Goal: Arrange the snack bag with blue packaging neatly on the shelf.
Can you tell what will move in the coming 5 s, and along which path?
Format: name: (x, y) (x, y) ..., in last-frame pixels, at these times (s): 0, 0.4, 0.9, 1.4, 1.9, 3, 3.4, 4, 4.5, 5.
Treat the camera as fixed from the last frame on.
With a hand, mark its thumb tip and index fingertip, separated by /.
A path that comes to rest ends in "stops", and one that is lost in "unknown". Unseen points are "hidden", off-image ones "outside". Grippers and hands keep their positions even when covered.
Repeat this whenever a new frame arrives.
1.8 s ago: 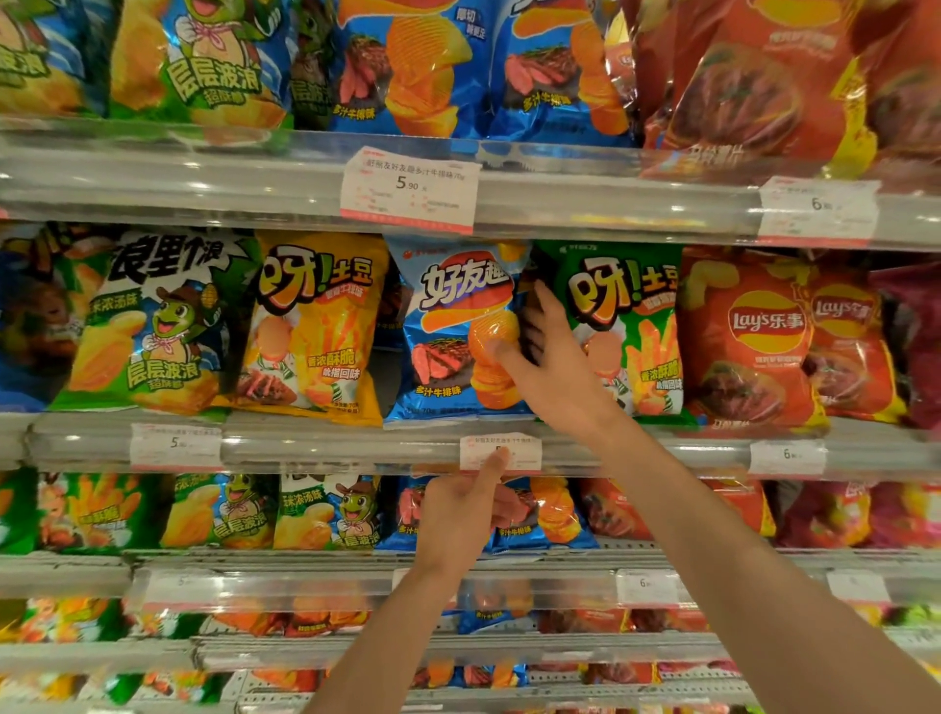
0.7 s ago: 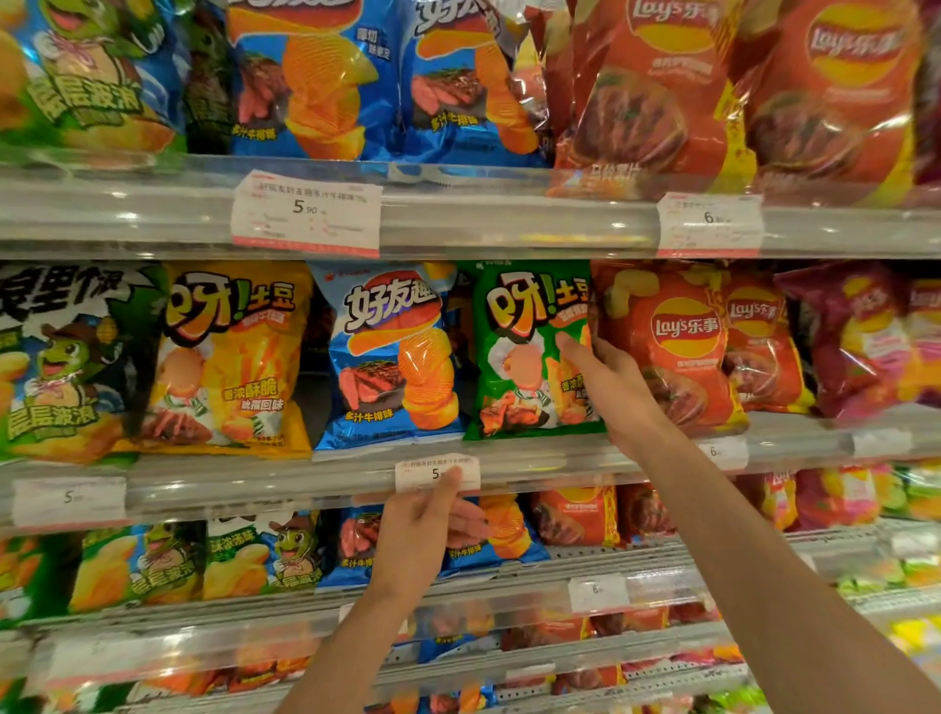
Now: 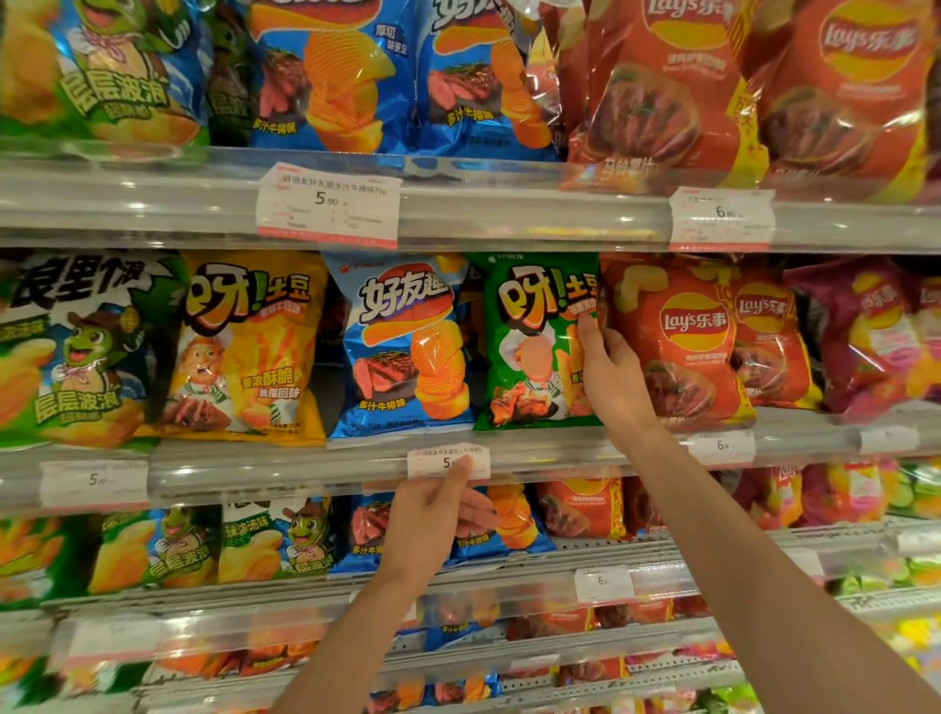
green potato stick bag: (541, 342) (541, 342) (541, 342) (541, 342) (556, 339) (545, 423) (303, 499) outside outside outside
left hand: (463, 456)/(493, 506) (458, 464)/(479, 502) (409, 552)/(388, 497) (443, 494)/(416, 445) (546, 343)/(495, 301) (519, 462)/(472, 403) (255, 562)/(210, 475) outside outside outside
right hand: (587, 314)/(577, 323) (570, 390)/(593, 351) (527, 586)/(556, 524) (607, 508)/(623, 453) (584, 346)/(599, 325) (586, 442)/(572, 416) (360, 522)/(380, 469) outside outside outside

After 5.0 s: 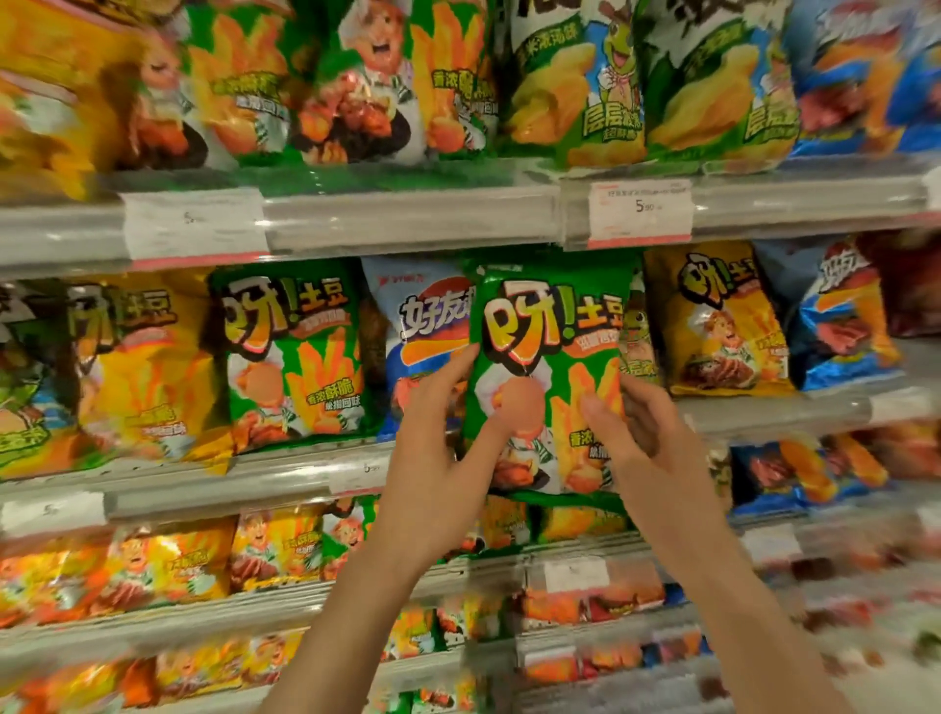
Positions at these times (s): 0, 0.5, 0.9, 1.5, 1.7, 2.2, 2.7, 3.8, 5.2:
green potato stick bag: (551, 375) (398, 395) (309, 410) (330, 398) (333, 388) (304, 389) (382, 383) (448, 342) (448, 342)
blue steak chip bag: (419, 336) (419, 336) (461, 343) (475, 335) (484, 333) (477, 325) (546, 420) (574, 454) outside
left hand: (514, 407)/(478, 340) (349, 424)/(301, 357) (274, 442)/(222, 372) (284, 430)/(241, 360) (291, 410)/(249, 350) (259, 407)/(216, 343) (341, 392)/(308, 329) (511, 464)/(475, 403) outside
right hand: (588, 400)/(597, 369) (467, 378)/(488, 349) (457, 329)/(493, 321) (493, 272)/(506, 285) (499, 269)/(507, 269) (497, 258)/(509, 250) (603, 387)/(597, 415) (635, 438)/(620, 460) outside

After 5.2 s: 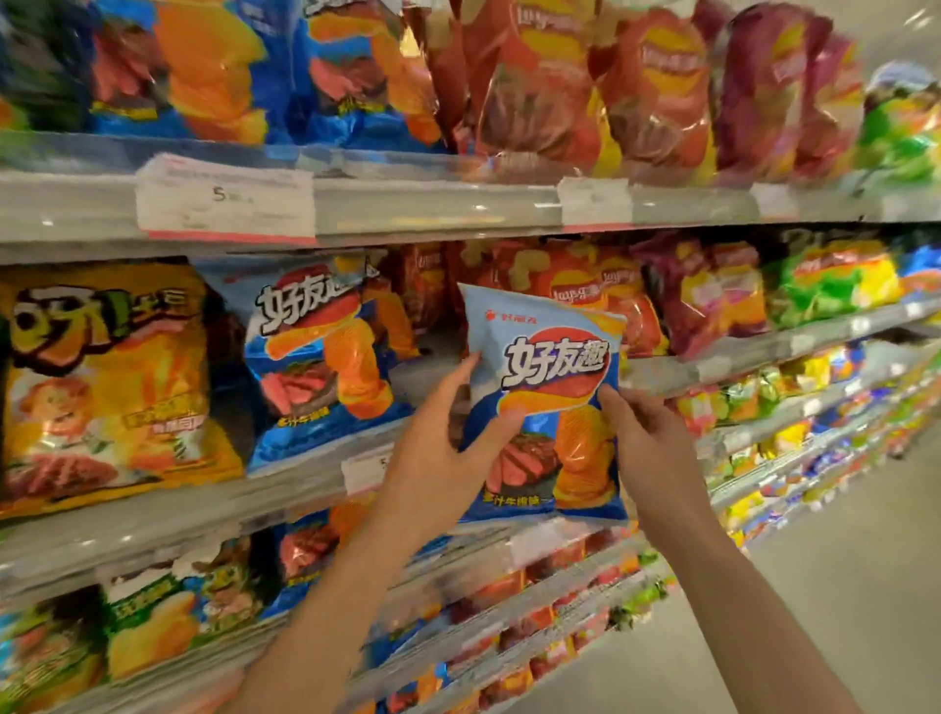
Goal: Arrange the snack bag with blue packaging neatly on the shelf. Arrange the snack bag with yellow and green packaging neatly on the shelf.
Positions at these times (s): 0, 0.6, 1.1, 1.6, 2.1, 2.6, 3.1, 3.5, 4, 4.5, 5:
blue steak chip bag: (544, 405) (449, 329) (452, 329) (442, 331) stops
yellow potato stick bag: (110, 383) (110, 383) (110, 383) (110, 383) (110, 383) (110, 383) (110, 383) (110, 383) (121, 378) (123, 375) (6, 411)
left hand: (522, 402)/(479, 343) (438, 311)/(385, 275) (388, 334)/(357, 304) (366, 354)/(318, 305) (381, 378)/(330, 340) (349, 533)/(313, 489) (53, 655)/(42, 582) outside (71, 408)/(41, 343) (72, 388)/(28, 314) outside
right hand: (605, 386)/(587, 396) (495, 289)/(496, 275) (462, 337)/(461, 292) (425, 358)/(437, 305) (453, 356)/(461, 304) (480, 531)/(473, 474) (305, 637)/(346, 568) (252, 580)/(318, 497) (142, 419)/(196, 356) (157, 391)/(203, 349) (42, 407)/(60, 396)

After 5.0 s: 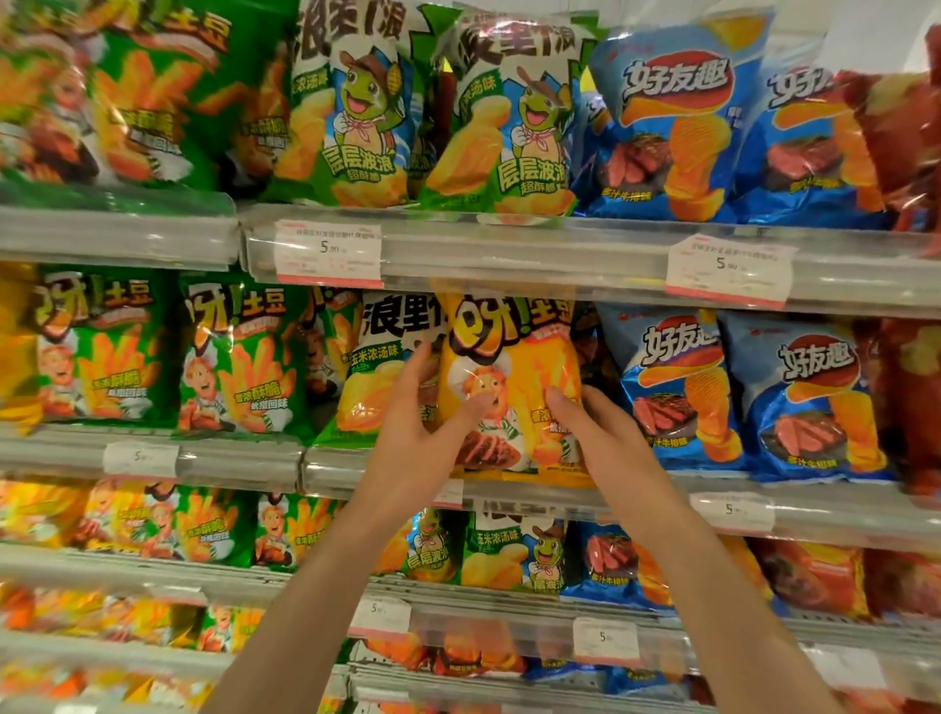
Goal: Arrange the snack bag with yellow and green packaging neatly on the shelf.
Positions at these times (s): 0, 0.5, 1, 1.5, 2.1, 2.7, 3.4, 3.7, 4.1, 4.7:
yellow potato stick bag: (512, 386) (470, 471) (104, 537) outside outside outside outside outside outside outside
left hand: (488, 390)/(440, 330) (439, 491)/(411, 431) (18, 579)/(18, 499) outside outside outside outside unknown
right hand: (549, 391)/(541, 384) (509, 503)/(502, 484) (124, 581)/(183, 524) outside outside outside outside outside outside outside

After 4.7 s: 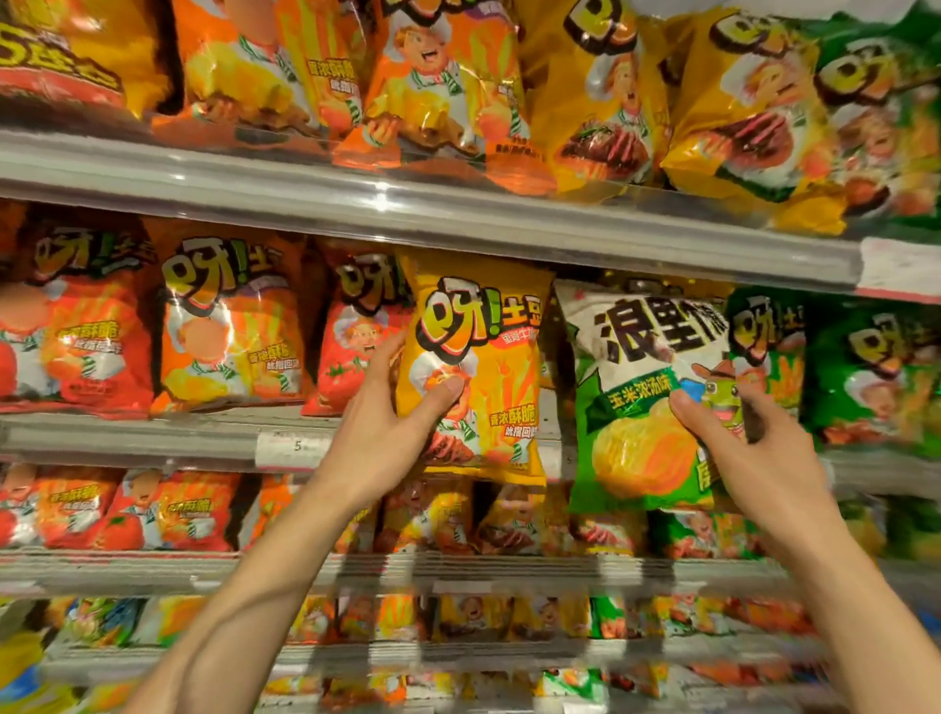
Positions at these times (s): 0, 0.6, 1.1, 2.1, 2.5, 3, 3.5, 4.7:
yellow potato stick bag: (473, 368) (527, 344) stops
green and white corn chip bag: (650, 397) (666, 422) (609, 443) outside outside outside outside outside
left hand: (452, 384)/(418, 334) (529, 355)/(481, 322) (561, 444)/(547, 401) outside outside outside outside outside
right hand: (675, 392)/(718, 366) (700, 432)/(744, 404) (632, 457)/(651, 440) outside outside outside outside outside

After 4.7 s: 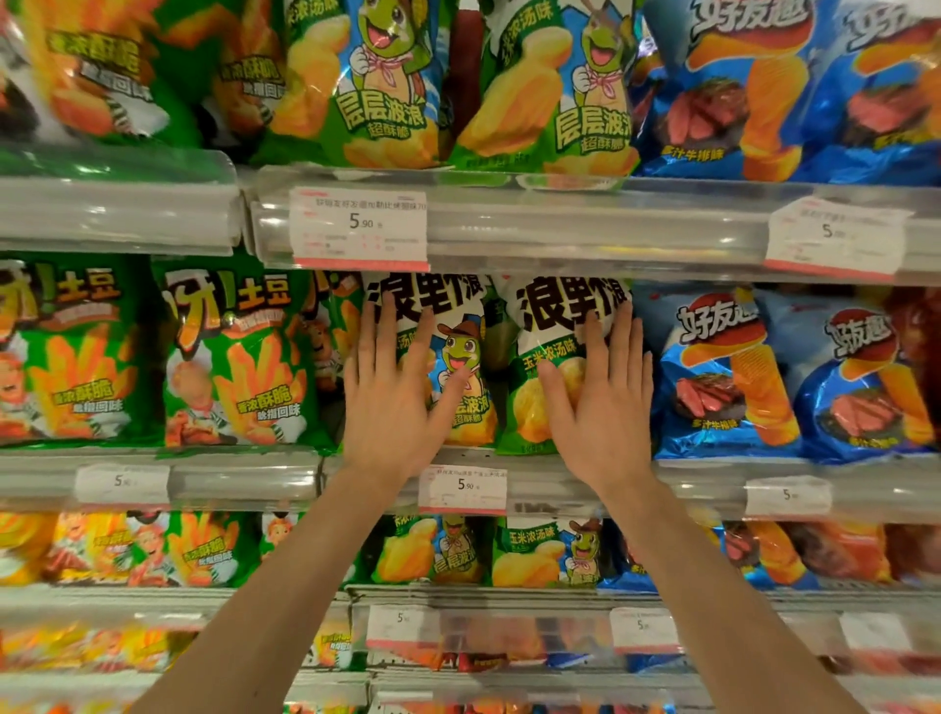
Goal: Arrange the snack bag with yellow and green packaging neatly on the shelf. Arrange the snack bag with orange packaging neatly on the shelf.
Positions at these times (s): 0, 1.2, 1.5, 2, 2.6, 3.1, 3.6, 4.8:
left hand: (460, 366)/(426, 313) outside outside outside outside outside outside outside
right hand: (547, 361)/(594, 314) outside/(176, 693) outside outside outside outside outside outside

